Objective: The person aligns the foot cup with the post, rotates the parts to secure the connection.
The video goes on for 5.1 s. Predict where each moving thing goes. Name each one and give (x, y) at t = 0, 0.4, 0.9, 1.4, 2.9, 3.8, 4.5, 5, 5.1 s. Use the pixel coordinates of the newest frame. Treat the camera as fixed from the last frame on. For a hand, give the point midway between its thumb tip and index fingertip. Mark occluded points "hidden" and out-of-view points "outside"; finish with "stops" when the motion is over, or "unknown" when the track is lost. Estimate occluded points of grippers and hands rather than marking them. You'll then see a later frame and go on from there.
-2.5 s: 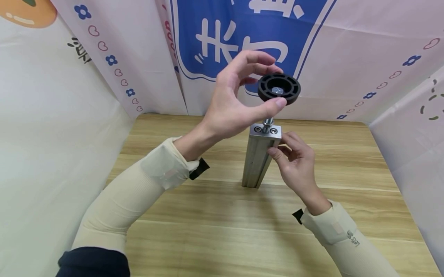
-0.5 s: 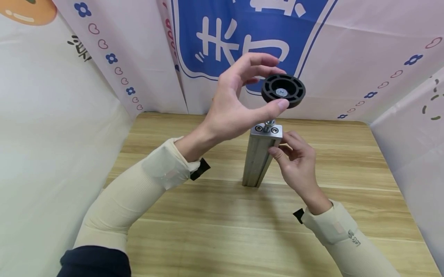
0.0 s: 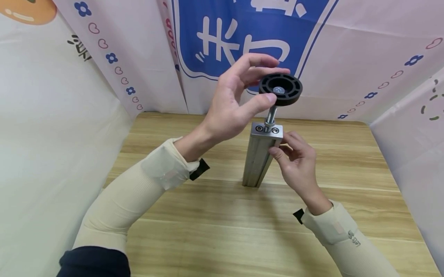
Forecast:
left hand: (269, 81) (276, 81) (278, 80) (276, 82) (279, 78) (272, 82) (275, 82) stops

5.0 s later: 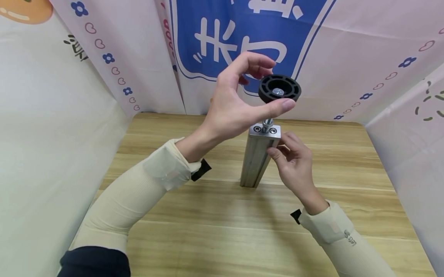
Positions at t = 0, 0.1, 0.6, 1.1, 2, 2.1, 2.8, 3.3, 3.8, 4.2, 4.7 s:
left hand: (273, 86) (273, 86) (269, 85) (266, 77) (270, 83) (269, 84) (262, 80) (267, 83) (270, 86) (267, 85) (262, 78)

